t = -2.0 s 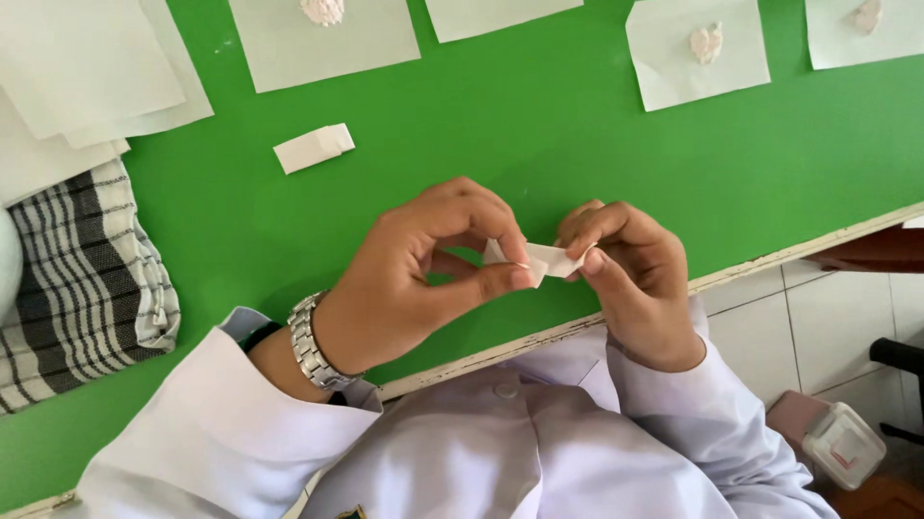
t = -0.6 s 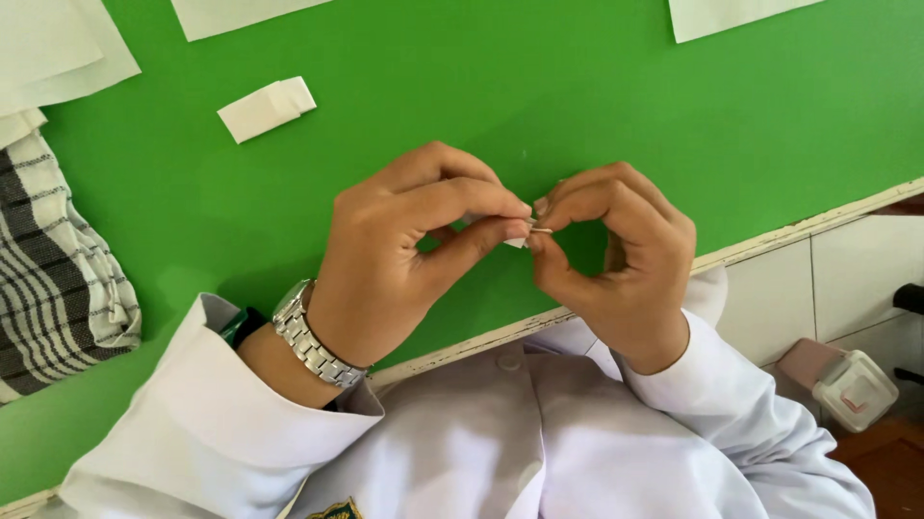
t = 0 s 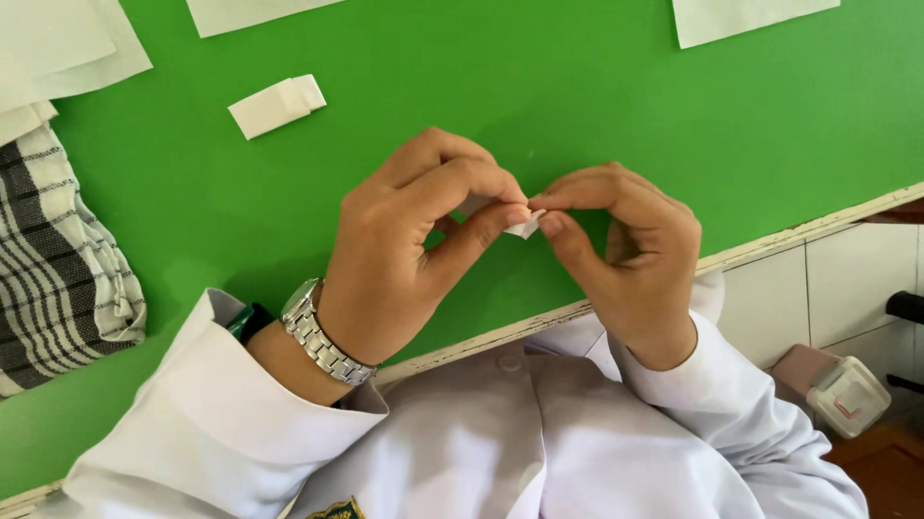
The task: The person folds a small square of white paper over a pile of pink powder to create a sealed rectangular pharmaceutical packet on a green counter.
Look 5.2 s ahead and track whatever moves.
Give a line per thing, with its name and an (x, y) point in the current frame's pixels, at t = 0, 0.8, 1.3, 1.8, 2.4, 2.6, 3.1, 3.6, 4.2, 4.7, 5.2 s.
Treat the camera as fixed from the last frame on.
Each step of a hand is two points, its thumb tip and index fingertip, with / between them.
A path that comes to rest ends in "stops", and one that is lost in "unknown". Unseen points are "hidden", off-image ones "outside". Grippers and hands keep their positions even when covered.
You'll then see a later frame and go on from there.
folded white paper packet: (520, 225) (517, 227) (518, 227) (524, 215) (560, 208) (576, 226) (550, 206) (529, 192) (522, 194) (512, 191) (514, 191)
left hand: (521, 201)/(520, 210) (518, 200)/(520, 211) (522, 202)/(521, 208) (519, 195)/(520, 207) (533, 213)/(542, 208) (536, 233)/(543, 222) (557, 275)/(504, 202) (539, 246)/(491, 119) (513, 196)/(524, 156) (504, 191)/(483, 125) (495, 178)/(499, 167)
right hand: (542, 209)/(543, 209) (527, 214)/(539, 216) (531, 212)/(537, 216) (557, 204)/(552, 193) (620, 195)/(613, 196) (630, 213)/(633, 210) (588, 203)/(625, 191) (568, 185)/(570, 177) (566, 188)/(568, 178) (547, 201)/(550, 189) (543, 198)/(544, 198)

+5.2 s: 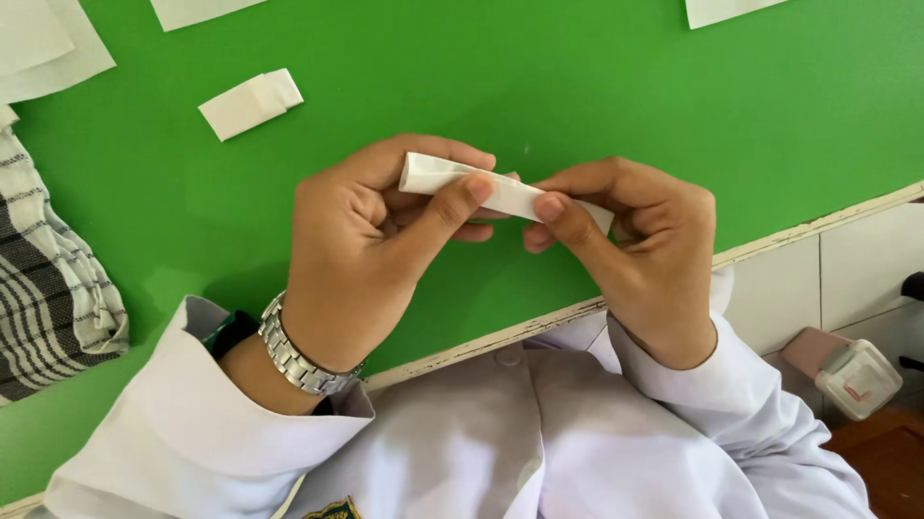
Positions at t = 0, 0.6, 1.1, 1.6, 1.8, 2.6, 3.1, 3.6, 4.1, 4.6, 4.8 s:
folded white paper packet: (505, 195) (510, 190) (512, 188) (514, 179) (516, 188) (550, 211) (551, 207) (558, 242) (556, 257) (538, 246) (537, 244)
left hand: (482, 185)/(488, 169) (467, 178)/(502, 156) (430, 162)/(501, 161) (481, 184)/(492, 167) (481, 186)/(491, 140) (516, 218)/(485, 177) (502, 213)/(511, 183) (514, 239)/(514, 214) (548, 282)/(551, 246) (539, 263)/(522, 250) (523, 242)/(525, 248)
right hand: (536, 200)/(539, 199) (545, 194)/(545, 190) (548, 191)/(547, 190) (548, 193)/(553, 186) (542, 200)/(567, 167) (582, 270)/(558, 194) (541, 216)/(563, 189) (609, 279)/(578, 235) (607, 267)/(593, 268) (579, 243)/(589, 229) (571, 244)/(585, 232)

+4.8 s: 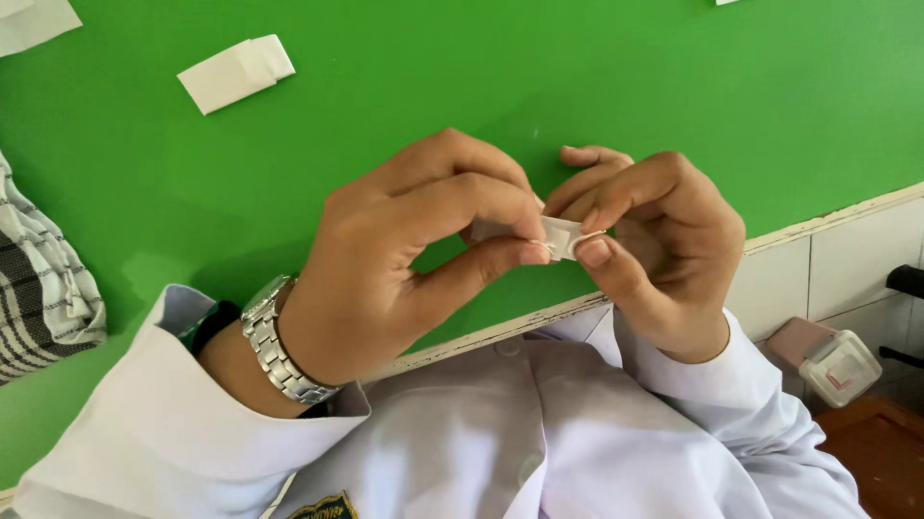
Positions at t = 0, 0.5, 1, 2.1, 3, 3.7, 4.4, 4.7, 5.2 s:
folded white paper packet: (550, 238) (553, 228) (546, 227) (539, 228) (530, 220) (522, 226) (518, 222) (513, 221) (505, 197)
left hand: (536, 235)/(539, 243) (525, 222)/(545, 229) (527, 222)/(537, 221) (528, 216)/(535, 219) (521, 209)/(521, 206) (515, 206)/(524, 214) (518, 209)/(526, 216) (518, 207)/(524, 214) (524, 211)/(491, 168)
right hand: (585, 238)/(599, 225) (577, 221)/(591, 209) (549, 226)/(576, 219) (558, 224)/(587, 219) (559, 216)/(570, 210) (541, 218)/(556, 222) (538, 215)/(553, 219) (531, 222)/(547, 219) (545, 204)/(559, 193)

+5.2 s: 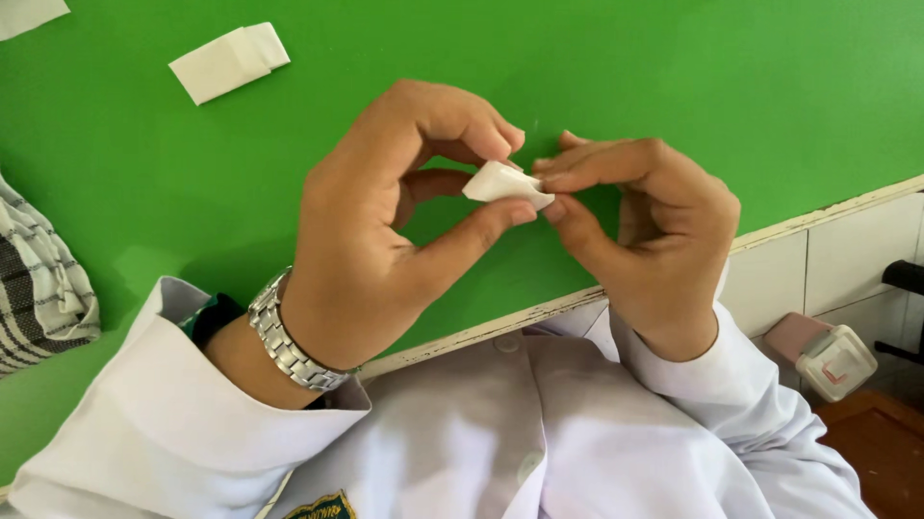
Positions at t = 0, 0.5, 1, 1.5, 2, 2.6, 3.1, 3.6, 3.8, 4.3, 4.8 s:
folded white paper packet: (507, 186) (525, 181) (560, 172) (564, 174) (565, 187) (555, 196) (555, 188) (546, 216) (540, 215) (545, 191) (533, 188)
left hand: (527, 199)/(493, 154) (528, 194)/(543, 127) (529, 196)/(532, 179) (532, 206)/(526, 163) (527, 203)/(515, 137) (527, 195)/(481, 142) (526, 204)/(506, 157) (528, 208)/(505, 142) (515, 208)/(495, 142) (528, 192)/(516, 186) (522, 184)/(527, 182)
right hand: (547, 193)/(561, 182) (545, 210)/(545, 178) (566, 178)/(574, 165) (574, 172)/(611, 145) (569, 193)/(602, 176) (555, 200)/(562, 185) (567, 183)/(572, 168) (555, 204)/(561, 189) (564, 200)/(559, 190) (575, 173)/(569, 166) (565, 164)/(573, 151)

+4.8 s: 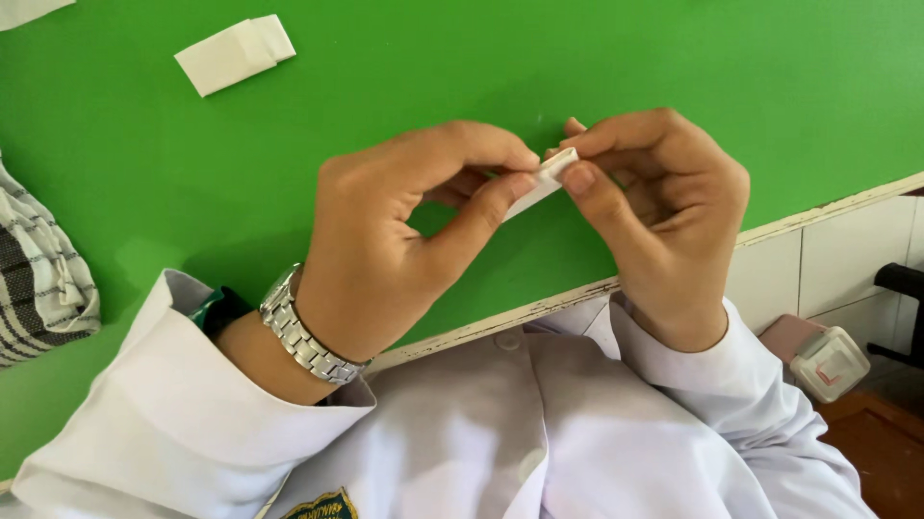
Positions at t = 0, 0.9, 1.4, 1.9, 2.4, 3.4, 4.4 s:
folded white paper packet: (537, 183) (526, 186) (543, 191) (536, 181) (519, 192) (520, 199) (512, 198)
left hand: (528, 177)/(532, 176) (532, 195)/(549, 181) (533, 197)/(549, 182) (520, 177)/(535, 167) (530, 187)/(542, 188) (541, 202)/(539, 189) (534, 197)/(545, 180)
right hand: (569, 159)/(577, 147) (560, 170)/(576, 169) (574, 190)/(583, 161) (550, 198)/(571, 158) (558, 201)/(583, 166) (559, 196)/(575, 178) (553, 180)/(564, 170)

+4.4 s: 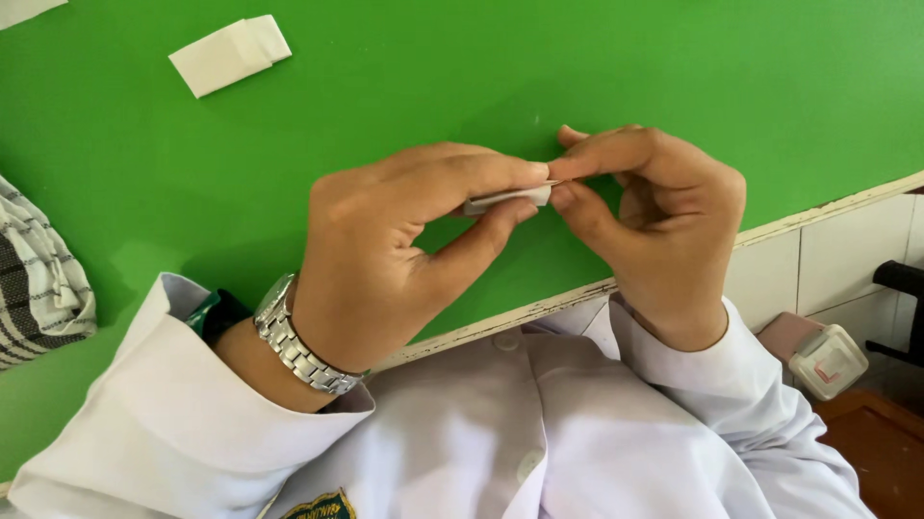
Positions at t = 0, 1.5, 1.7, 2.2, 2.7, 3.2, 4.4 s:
folded white paper packet: (510, 199) (485, 194) (493, 195) (504, 195) (507, 202) (508, 195) (545, 191)
left hand: (532, 199)/(543, 181) (498, 220)/(490, 143) (520, 209)/(507, 147) (522, 197)/(515, 190) (528, 206)/(525, 200) (530, 198)/(521, 193) (514, 203)/(516, 161)
right hand: (552, 180)/(562, 171) (534, 196)/(555, 180) (544, 190)/(562, 168) (562, 185)/(558, 143) (546, 186)/(576, 148) (532, 199)/(598, 131) (578, 173)/(640, 142)

